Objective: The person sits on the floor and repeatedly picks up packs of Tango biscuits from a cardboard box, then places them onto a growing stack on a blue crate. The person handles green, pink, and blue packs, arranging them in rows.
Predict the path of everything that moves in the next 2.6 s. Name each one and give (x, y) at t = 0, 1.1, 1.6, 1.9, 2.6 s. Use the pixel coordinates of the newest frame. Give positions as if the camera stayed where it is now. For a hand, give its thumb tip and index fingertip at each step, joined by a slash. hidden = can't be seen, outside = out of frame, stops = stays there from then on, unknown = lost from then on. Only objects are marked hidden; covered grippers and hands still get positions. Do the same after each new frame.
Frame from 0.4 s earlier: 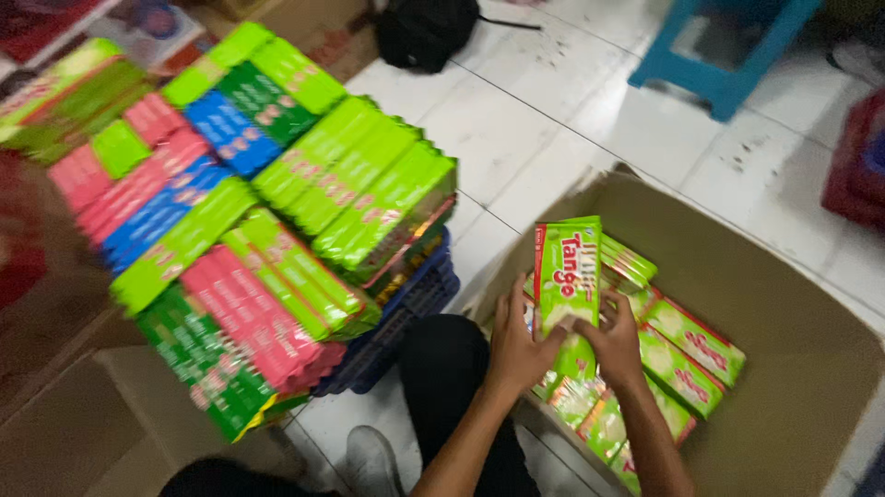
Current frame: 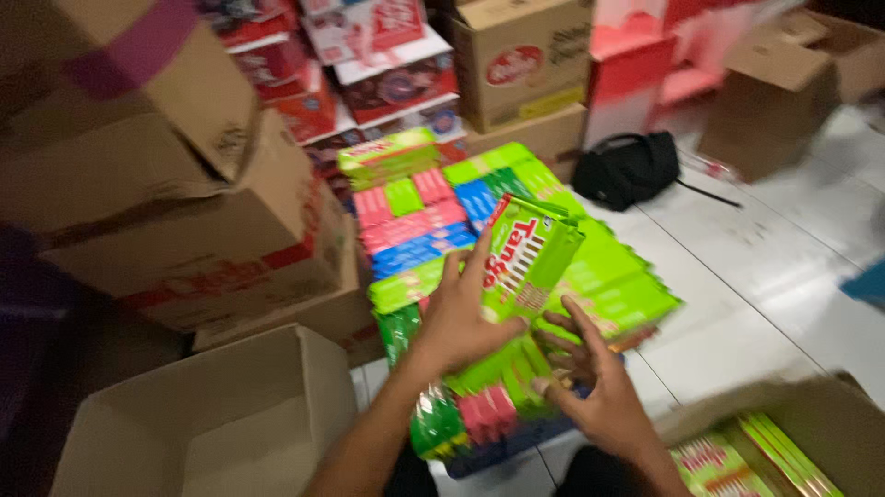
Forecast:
bunch of green Tango packs: (527, 257) (395, 154) (391, 158) (388, 163) (387, 180)
left hand: (524, 324)/(485, 229) (412, 186)/(417, 148) (414, 185)/(416, 152) (401, 201)/(410, 170) (469, 383)/(482, 358)
right hand: (537, 384)/(566, 305) (486, 259)/(490, 236) (486, 265)/(486, 241) (474, 262)/(477, 246) (650, 369)/(633, 349)

